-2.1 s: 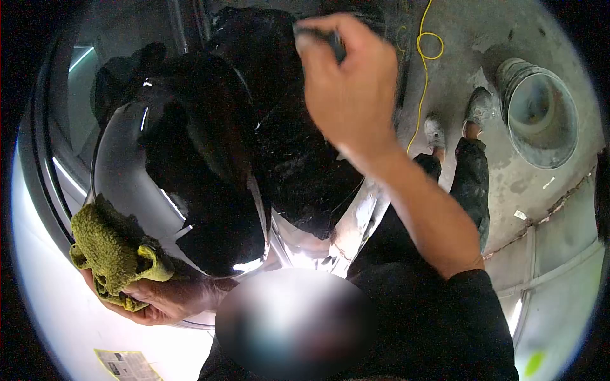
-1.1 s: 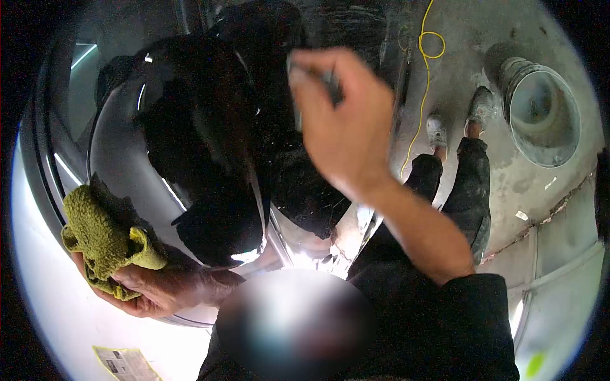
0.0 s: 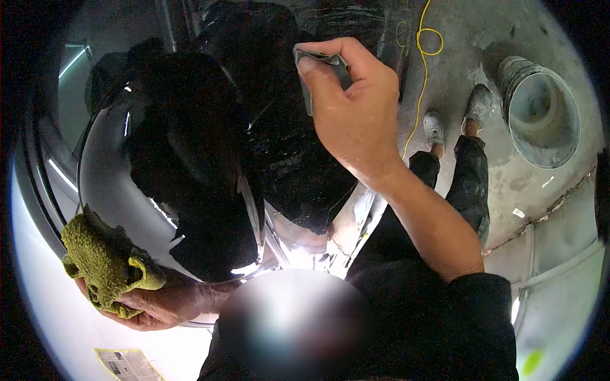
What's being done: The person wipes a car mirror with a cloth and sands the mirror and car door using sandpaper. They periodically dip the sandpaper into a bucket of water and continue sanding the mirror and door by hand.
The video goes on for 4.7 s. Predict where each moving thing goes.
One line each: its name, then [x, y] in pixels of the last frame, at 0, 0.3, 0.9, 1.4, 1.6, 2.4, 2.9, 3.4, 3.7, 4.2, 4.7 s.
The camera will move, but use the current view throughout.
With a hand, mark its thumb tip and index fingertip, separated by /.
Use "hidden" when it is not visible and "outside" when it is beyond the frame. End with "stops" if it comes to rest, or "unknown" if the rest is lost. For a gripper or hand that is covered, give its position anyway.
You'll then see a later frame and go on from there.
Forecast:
yellow-green cloth: hidden hidden hidden [113, 256] [109, 252] [109, 244] [121, 249] [105, 215] [95, 201] [129, 237] [119, 224]
gray sandpaper sheet: [322, 71] [316, 38] [281, 18] outside outside outside outside outside outside outside outside
right hand: [306, 59]/[305, 53] [297, 38]/[290, 29] [275, 13]/[261, 3] outside outside outside outside outside outside outside outside

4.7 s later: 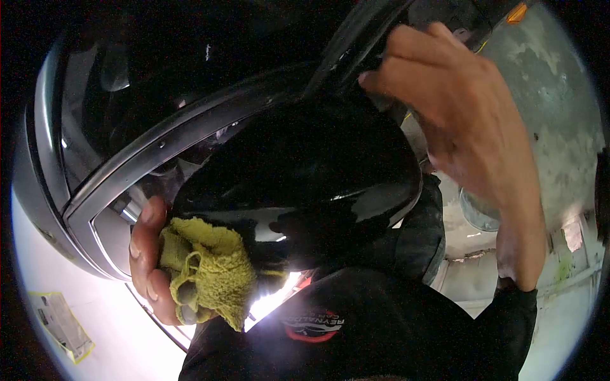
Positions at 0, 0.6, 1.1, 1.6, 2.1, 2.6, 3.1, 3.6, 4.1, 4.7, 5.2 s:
yellow-green cloth: [208, 271] [165, 267] [143, 235] [144, 134] [307, 40] [297, 84] [293, 108] [473, 190] [478, 173] stops
gray sandpaper sheet: [383, 99] [346, 100] [295, 108] [339, 122] [424, 246] [489, 279] [504, 282] [542, 222] [500, 217] [417, 242] [286, 174]
left hand: [162, 283]/[122, 234] [122, 254]/[102, 220] [136, 257]/[98, 214] [145, 267]/[106, 247] [239, 284]/[232, 310] [350, 123]/[348, 91] [326, 185]/[333, 167] [469, 206]/[460, 199] [485, 233]/[477, 212] [413, 240]/[412, 235] [302, 165]/[287, 181]
right hand: [418, 99]/[389, 82] [360, 105]/[332, 85] [306, 104]/[280, 94] [341, 130]/[329, 117] [422, 243]/[425, 234] [485, 274]/[487, 266] [502, 277]/[504, 269] [534, 225]/[535, 218] [495, 215]/[490, 207] [332, 314]/[295, 298] [170, 237]/[158, 218]

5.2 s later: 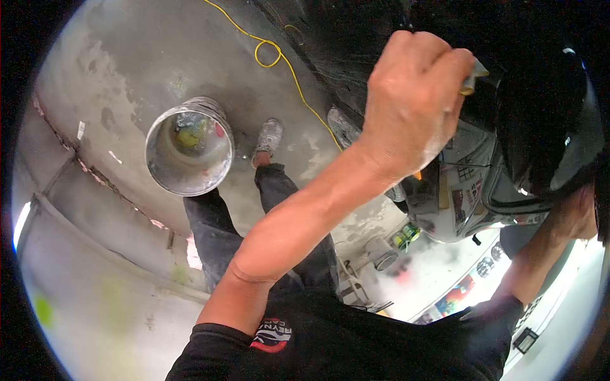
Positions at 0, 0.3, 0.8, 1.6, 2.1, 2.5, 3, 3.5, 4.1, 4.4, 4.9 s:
gray sandpaper sheet: [472, 76] [473, 92] [488, 83] hidden hidden [488, 72] [461, 72] [510, 62] [536, 46] [546, 40] hidden
left hand: [450, 80]/[464, 60] [459, 104]/[474, 75] [472, 94]/[473, 70] [491, 87]/[482, 85] [488, 90]/[483, 85] [470, 85]/[468, 68] [450, 81]/[457, 57] [501, 73]/[507, 28] unknown

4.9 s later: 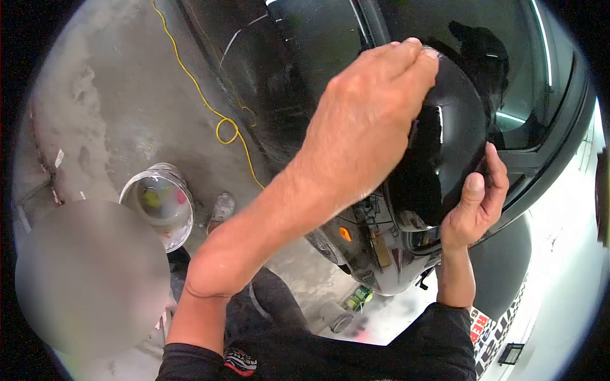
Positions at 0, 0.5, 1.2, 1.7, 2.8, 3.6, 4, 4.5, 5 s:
gray sandpaper sheet: [426, 52] [438, 112] [476, 151] hidden hidden hidden hidden hidden hidden
left hand: [406, 105]/[425, 55] [428, 158]/[473, 124] [455, 182]/[500, 153] [467, 144]/[504, 109] [482, 145]/[516, 120] [447, 124]/[492, 86] [434, 139]/[480, 99] [456, 112]/[484, 77] [469, 160]/[505, 125]
right hand: [474, 174]/[488, 148] [473, 172]/[488, 147] [480, 180]/[498, 158] [505, 188]/[518, 162] [517, 194]/[519, 164] [518, 203]/[517, 168] [519, 203]/[516, 168] [521, 207]/[523, 181] [526, 212]/[527, 189]

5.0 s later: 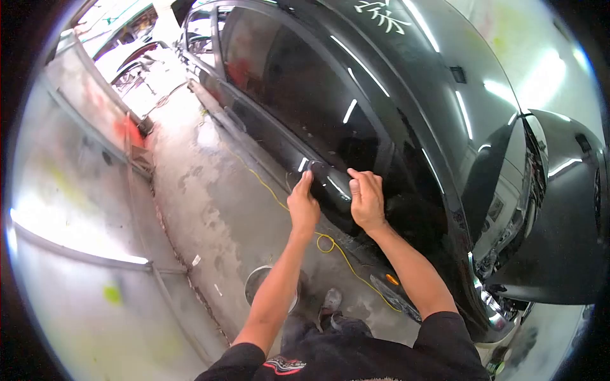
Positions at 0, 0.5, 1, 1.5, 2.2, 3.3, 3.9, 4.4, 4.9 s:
gray sandpaper sheet: hidden hidden hidden [318, 195] [318, 188] [247, 288] [253, 294] [269, 296] [282, 291]
left hand: [305, 189]/[310, 170] [301, 178]/[305, 164] [309, 189]/[309, 171] [333, 212]/[331, 192] [333, 197]/[332, 179] [246, 288]/[250, 282] [252, 293]/[252, 290] [266, 297]/[266, 296] [279, 295]/[279, 296]
right hand: [352, 181]/[350, 172] [352, 181]/[349, 172] [352, 181]/[349, 173] [352, 181]/[348, 172] [350, 180]/[348, 170] [248, 288]/[249, 275] [258, 302]/[250, 286] [265, 293]/[269, 290] [278, 286]/[280, 287]

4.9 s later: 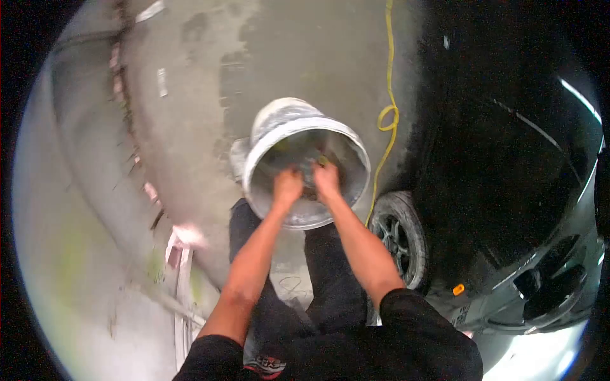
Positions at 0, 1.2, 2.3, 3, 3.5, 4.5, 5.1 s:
gray sandpaper sheet: [308, 171] [312, 185] [551, 345] [535, 333] [539, 336] [536, 343] [539, 338]
left hand: [295, 172]/[293, 170] [304, 165]/[309, 168] [531, 333]/[545, 330] [574, 308]/[584, 290] [529, 309]/[530, 287] [566, 326]/[577, 314] [565, 325]/[575, 315]
right hand: [310, 161]/[309, 161] [319, 177]/[311, 171] [552, 358]/[560, 341] [525, 334]/[542, 332] [530, 337]/[548, 333] [532, 349]/[542, 337] [535, 343]/[545, 334]

